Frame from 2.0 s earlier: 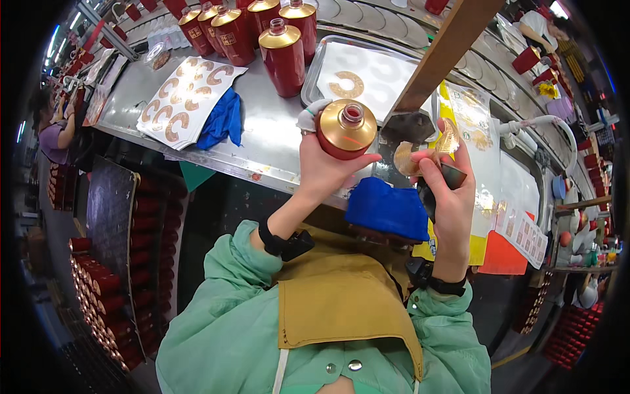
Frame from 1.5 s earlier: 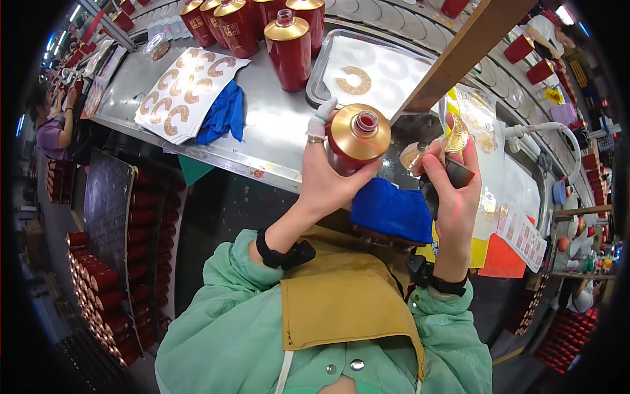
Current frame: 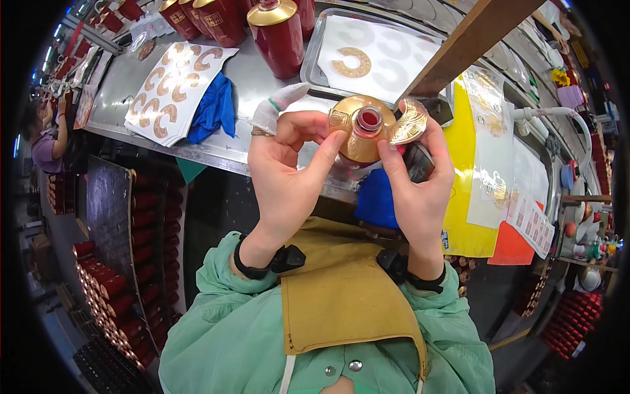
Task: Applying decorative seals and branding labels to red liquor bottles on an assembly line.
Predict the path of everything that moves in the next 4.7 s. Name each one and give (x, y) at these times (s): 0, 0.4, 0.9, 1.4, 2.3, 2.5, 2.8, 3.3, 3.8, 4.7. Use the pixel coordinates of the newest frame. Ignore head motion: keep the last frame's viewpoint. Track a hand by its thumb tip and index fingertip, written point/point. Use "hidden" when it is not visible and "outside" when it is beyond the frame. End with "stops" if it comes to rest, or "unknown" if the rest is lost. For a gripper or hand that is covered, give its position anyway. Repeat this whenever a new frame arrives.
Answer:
black scraper card: (418, 162) (419, 160) (418, 161) (419, 161) (416, 158) (410, 152) (410, 151) (411, 152) (411, 157) (416, 153)
left hand: (339, 139)/(308, 95) (339, 138)/(308, 88) (339, 137)/(307, 89) (341, 138)/(306, 85) (343, 138)/(308, 82) (339, 137)/(307, 82) (349, 123)/(326, 83) (334, 104)/(330, 84) (374, 163)/(342, 117) (387, 153)/(366, 111)
right hand: (381, 142)/(401, 107) (383, 140)/(402, 109) (382, 139)/(403, 109) (382, 141)/(404, 106) (373, 141)/(400, 106) (364, 139)/(391, 97) (364, 140)/(390, 97) (365, 141)/(388, 98) (364, 150)/(396, 100) (387, 136)/(405, 104)

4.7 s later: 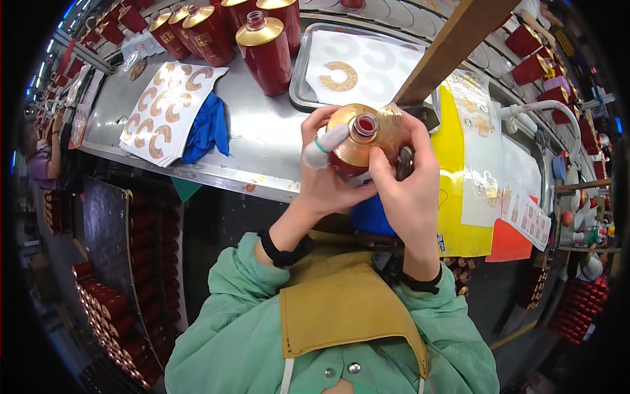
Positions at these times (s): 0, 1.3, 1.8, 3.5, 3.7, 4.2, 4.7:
gold C-shaped decal: (388, 126) (395, 131) (388, 139) (375, 135) (375, 135) (375, 133) (368, 123)
black scraper card: (405, 162) (416, 167) (408, 174) (404, 170) (405, 168) (406, 167) (400, 181)
left hand: (377, 163)/(354, 124) (385, 163)/(346, 119) (385, 173)/(357, 120) (347, 151)/(335, 118) (350, 156)/(336, 120) (360, 155)/(340, 110) (378, 157)/(347, 112)
right hand: (376, 147)/(391, 115) (386, 148)/(398, 118) (374, 157)/(398, 123) (378, 147)/(376, 126) (371, 152)/(375, 129) (372, 152)/(376, 127) (402, 155)/(392, 125)

